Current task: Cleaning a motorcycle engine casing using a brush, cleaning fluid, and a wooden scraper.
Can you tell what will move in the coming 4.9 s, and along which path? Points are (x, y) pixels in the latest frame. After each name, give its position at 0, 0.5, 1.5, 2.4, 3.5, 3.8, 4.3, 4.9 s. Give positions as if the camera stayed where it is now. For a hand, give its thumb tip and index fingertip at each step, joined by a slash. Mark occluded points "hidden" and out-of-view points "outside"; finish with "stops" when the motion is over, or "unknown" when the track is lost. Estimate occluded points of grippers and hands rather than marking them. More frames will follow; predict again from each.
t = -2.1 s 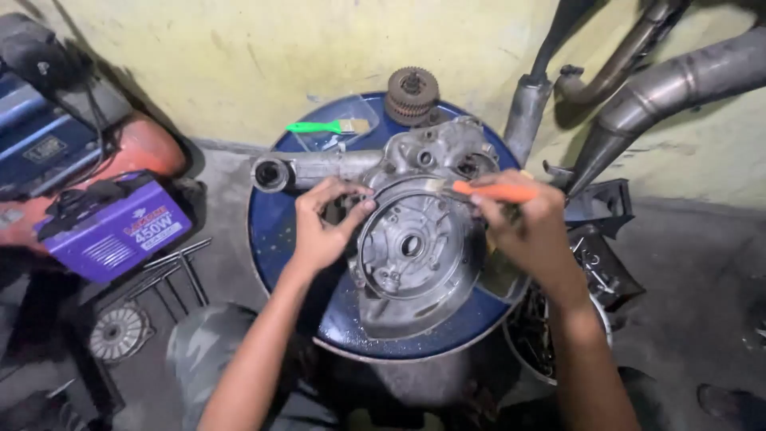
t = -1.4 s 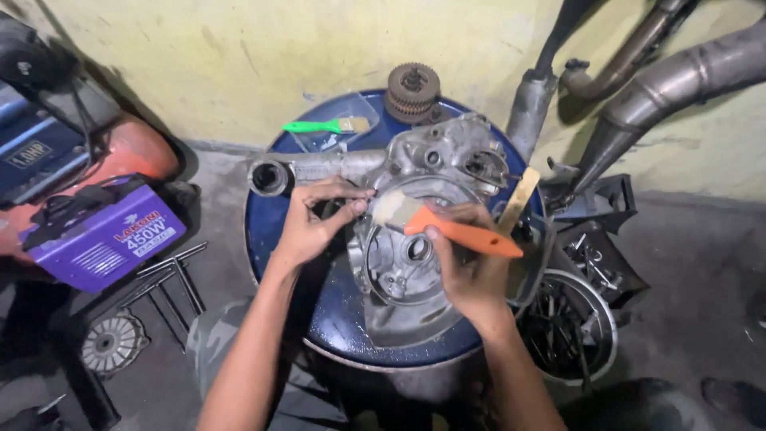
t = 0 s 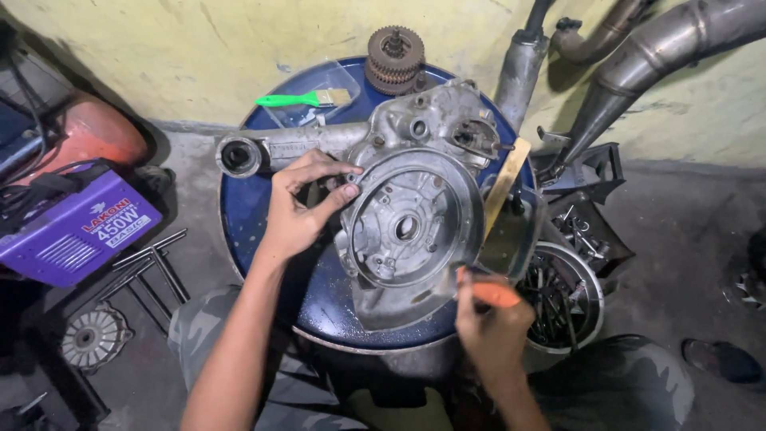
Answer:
orange-handled paintbrush: (479, 289) (481, 289) (443, 318) (453, 326) (495, 205) (569, 160) (546, 140) (543, 160)
left hand: (356, 193)/(357, 173) (356, 192)/(356, 173) (353, 195)/(353, 175) (355, 193)/(355, 173) (359, 186)/(356, 167) (361, 178)/(361, 161) (361, 182)/(365, 166) (363, 185)/(364, 165)
right hand: (461, 284)/(461, 291) (468, 283)/(469, 293) (431, 323)/(430, 311) (443, 329)/(440, 318) (483, 200)/(482, 199) (552, 143)/(557, 162) (522, 129)/(529, 132) (518, 157)/(524, 149)

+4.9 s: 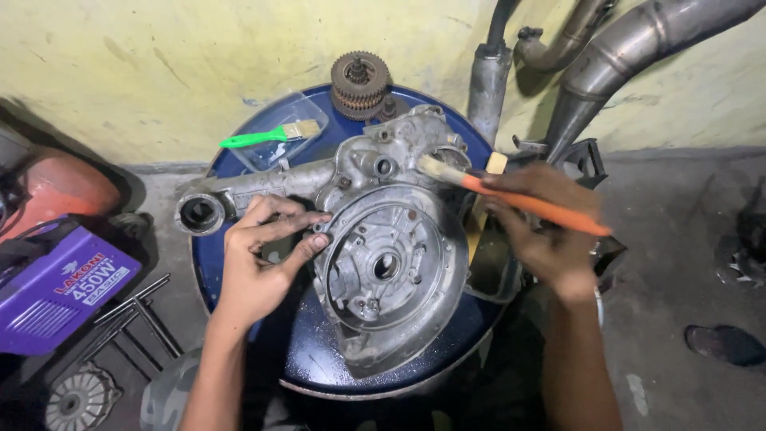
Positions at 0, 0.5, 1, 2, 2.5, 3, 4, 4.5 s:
orange-handled paintbrush: (505, 195) (495, 202) (491, 205) (455, 104) (445, 93) (463, 78) (469, 59) (498, 93)
left hand: (327, 237)/(326, 217) (325, 238)/(323, 217) (327, 238)/(326, 220) (327, 238)/(324, 218) (326, 241)/(325, 222) (324, 246)/(325, 221) (286, 256)/(297, 234) (215, 216)/(206, 187)
right hand: (481, 193)/(485, 186) (485, 196)/(485, 199) (474, 206)/(474, 196) (439, 99)/(440, 108) (421, 101)/(431, 110) (451, 91)/(448, 85) (463, 76)/(462, 73) (495, 97)/(494, 96)

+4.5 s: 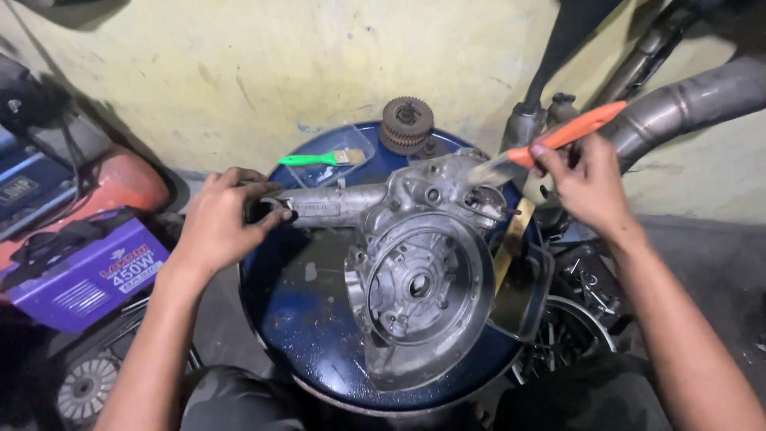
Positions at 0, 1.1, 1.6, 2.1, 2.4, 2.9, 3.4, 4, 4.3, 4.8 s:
orange-handled paintbrush: (541, 146) (530, 136) (502, 161) (497, 173) (499, 149) (430, 130) (352, 172) (344, 162) (287, 212) (314, 270)
left hand: (280, 217)/(277, 192) (277, 216)/(268, 196) (278, 216)/(271, 196) (280, 216)/(268, 195) (281, 208)/(266, 191) (276, 234)/(271, 190) (279, 237)/(273, 192) (277, 239)/(273, 191) (273, 236)/(270, 193) (271, 234)/(267, 191)
right hand: (538, 149)/(537, 149) (524, 146)/(527, 139) (486, 174)/(492, 167) (483, 188)/(483, 180) (487, 156)/(497, 148) (423, 138)/(431, 128) (352, 187)/(353, 174) (348, 175)/(353, 168) (315, 216)/(292, 208) (309, 274)/(307, 269)

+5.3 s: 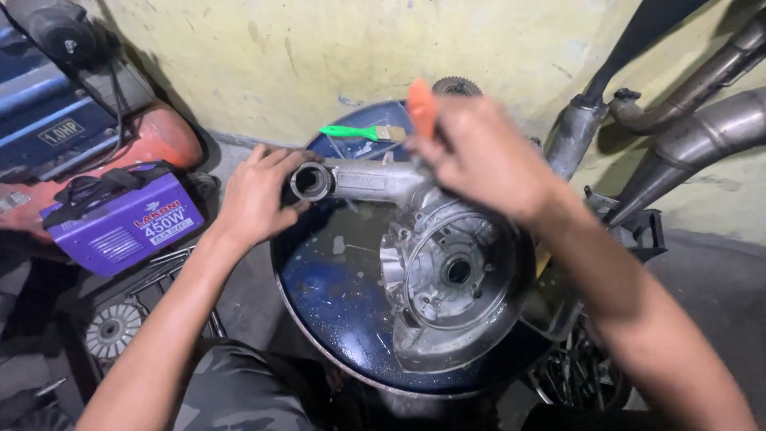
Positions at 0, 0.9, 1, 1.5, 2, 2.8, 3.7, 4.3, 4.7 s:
orange-handled paintbrush: (421, 132) (415, 100) (393, 112) (342, 153) (330, 140) (364, 126) (478, 63) (534, 105) (592, 102)
left hand: (307, 208)/(310, 160) (288, 208)/(308, 156) (293, 206)/(307, 158) (310, 204)/(308, 160) (306, 201)/(299, 162) (306, 199)/(308, 156) (315, 198)/(296, 154) (319, 195)/(304, 171) (312, 188)/(300, 162)
right hand: (422, 150)/(427, 147) (407, 115)/(418, 114) (382, 119)/(398, 117) (335, 160)/(343, 160) (311, 147)/(323, 151) (359, 129)/(366, 139) (496, 86)/(495, 88) (524, 107)/(532, 114) (579, 107)/(581, 107)

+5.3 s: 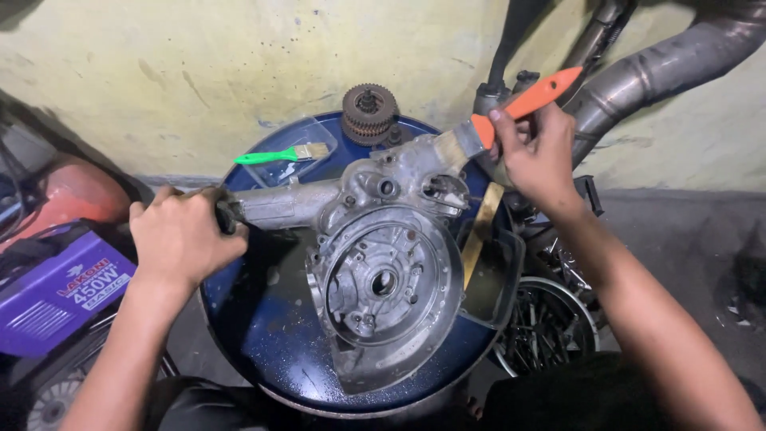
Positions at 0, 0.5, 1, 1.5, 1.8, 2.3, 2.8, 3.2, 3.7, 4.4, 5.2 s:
orange-handled paintbrush: (503, 117) (538, 144) (516, 240) (516, 241) (520, 241) (515, 195) (501, 204) (494, 221) (487, 198) (485, 210) (484, 205)
right hand: (497, 116)/(501, 117) (525, 152)/(525, 141) (519, 247)/(514, 234) (520, 245)/(519, 234) (530, 249)/(526, 236) (497, 196)/(505, 188) (485, 202)/(487, 194) (490, 219)/(495, 216) (473, 208)/(475, 197) (477, 221)/(468, 215) (479, 218)/(474, 205)

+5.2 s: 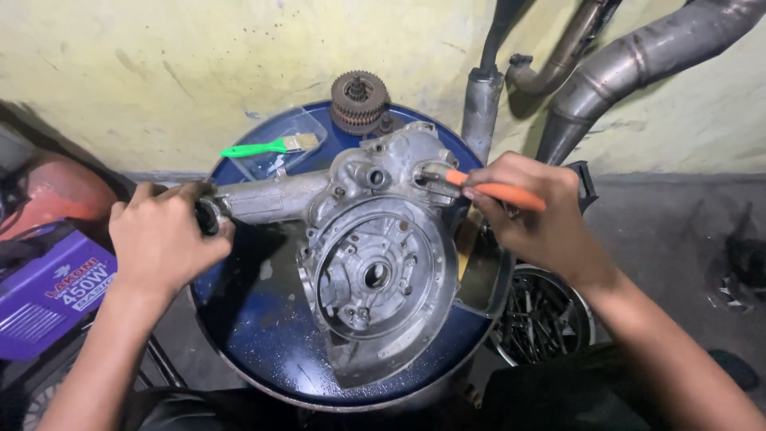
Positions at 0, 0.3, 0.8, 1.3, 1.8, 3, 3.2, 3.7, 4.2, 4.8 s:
orange-handled paintbrush: (476, 187) (482, 190) (477, 187) (481, 205) (471, 218) (554, 161) (529, 180) (512, 185) (523, 195) (522, 215)
right hand: (471, 200)/(465, 187) (476, 207)/(471, 194) (474, 206)/(467, 191) (484, 224)/(473, 212) (467, 235)/(454, 216) (549, 167)/(548, 158) (526, 177)/(520, 179) (508, 182)/(505, 183) (523, 193)/(517, 192) (511, 221)/(508, 215)

